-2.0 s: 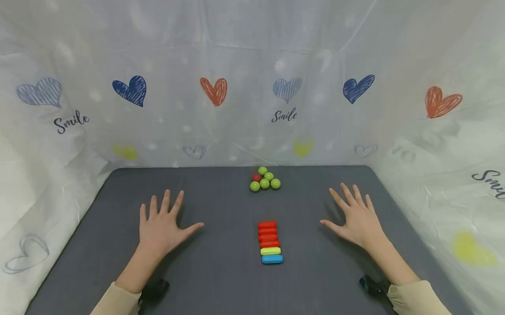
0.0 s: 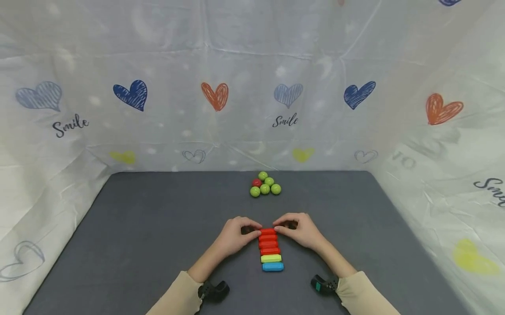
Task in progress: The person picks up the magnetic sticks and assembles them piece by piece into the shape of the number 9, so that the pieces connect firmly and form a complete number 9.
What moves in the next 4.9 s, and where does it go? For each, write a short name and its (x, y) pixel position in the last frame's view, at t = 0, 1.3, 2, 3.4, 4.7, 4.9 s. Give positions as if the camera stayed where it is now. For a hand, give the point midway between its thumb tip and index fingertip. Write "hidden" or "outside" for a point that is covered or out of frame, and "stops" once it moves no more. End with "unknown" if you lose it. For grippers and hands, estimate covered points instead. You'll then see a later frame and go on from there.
red magnetic stick: (267, 232) (267, 228) (266, 211) stops
green magnetic ball: (276, 189) (276, 189) (276, 189) (276, 189) (279, 206) (279, 210)
left hand: (260, 230) (260, 228) (259, 212) stops
right hand: (272, 227) (271, 228) (269, 212) (273, 188) (276, 208) (276, 211)

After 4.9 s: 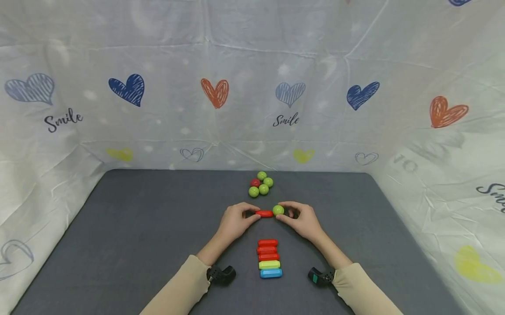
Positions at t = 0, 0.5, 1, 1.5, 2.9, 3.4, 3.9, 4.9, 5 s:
green magnetic ball: (253, 192) (253, 192) (253, 192) (253, 192) (253, 192) (254, 192) (252, 193) (249, 210) (249, 210)
left hand: (258, 214) (259, 215) (259, 215) (258, 213) (253, 192) (252, 192) (251, 193) (248, 211) (248, 212)

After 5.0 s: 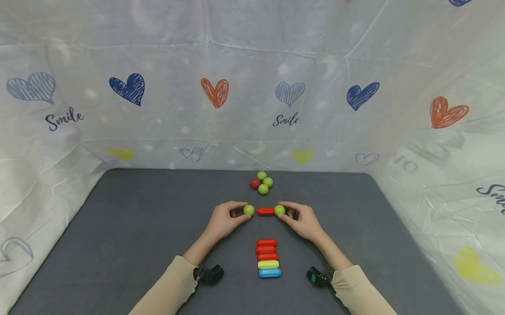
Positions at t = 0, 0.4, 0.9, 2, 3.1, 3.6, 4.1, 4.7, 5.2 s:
left hand: (248, 211) (248, 212) (249, 211) (249, 212) (248, 216) (261, 240) stops

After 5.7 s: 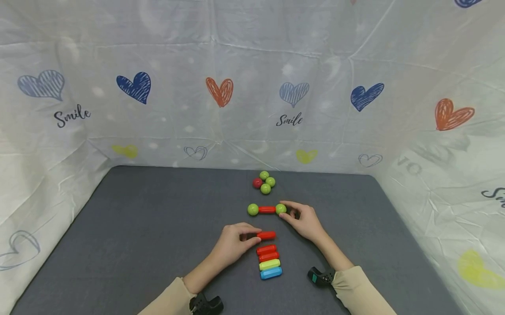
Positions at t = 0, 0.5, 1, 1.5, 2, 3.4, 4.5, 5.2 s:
red magnetic stick: (266, 235) (250, 222) (244, 220) (247, 221) (253, 220) stops
left hand: (260, 237) (243, 225) (238, 223) (243, 227) (251, 228) (255, 208) stops

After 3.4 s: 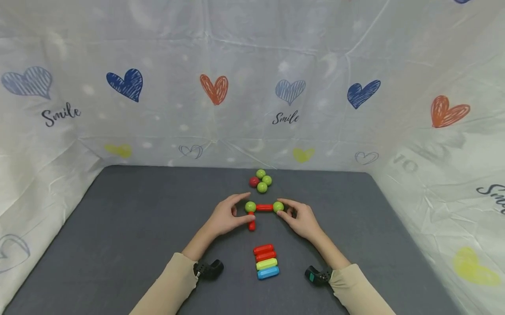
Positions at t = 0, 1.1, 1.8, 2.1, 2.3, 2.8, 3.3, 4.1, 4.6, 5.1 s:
green magnetic ball: (262, 187) (262, 187) (262, 187) (262, 187) (262, 187) (262, 187) (262, 187) (261, 188) (264, 187) (269, 201)

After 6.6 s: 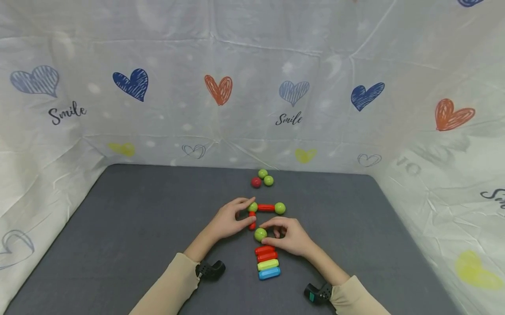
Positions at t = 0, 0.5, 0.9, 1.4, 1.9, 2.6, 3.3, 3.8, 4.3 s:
right hand: (259, 235) (255, 236) (252, 236) (252, 235) (253, 232) (254, 232) (269, 238) (271, 247) (269, 247)

